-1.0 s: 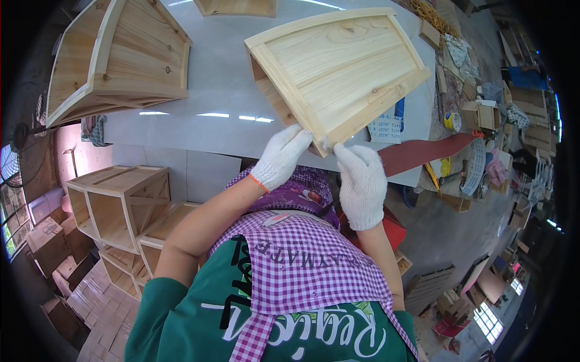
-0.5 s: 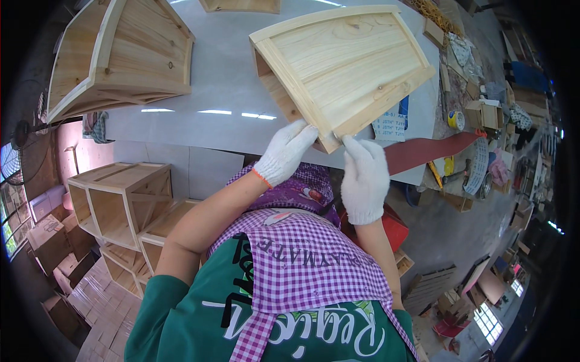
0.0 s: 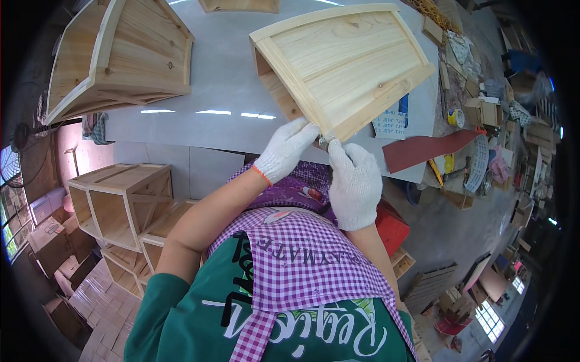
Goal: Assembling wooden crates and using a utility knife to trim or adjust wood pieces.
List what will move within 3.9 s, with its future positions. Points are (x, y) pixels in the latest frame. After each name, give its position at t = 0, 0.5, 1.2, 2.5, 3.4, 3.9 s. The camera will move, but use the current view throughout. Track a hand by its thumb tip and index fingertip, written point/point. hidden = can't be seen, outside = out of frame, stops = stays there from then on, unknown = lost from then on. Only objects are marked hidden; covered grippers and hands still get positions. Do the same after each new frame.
light wooden crate: (337, 72) (339, 74) (338, 71) (337, 75) (378, 26) (444, 65)
metal utility knife: (325, 143) (327, 144) hidden hidden (467, 149) (493, 134)
left hand: (315, 127)/(321, 127) (316, 126)/(322, 127) (307, 121)/(316, 119) (320, 154)/(310, 141) (409, 130)/(420, 106) (459, 142)/(459, 132)
right hand: (337, 162)/(334, 141) (345, 157)/(342, 139) (350, 160)/(345, 144) (332, 174)/(324, 157) (469, 161)/(472, 144) (494, 147)/(503, 134)

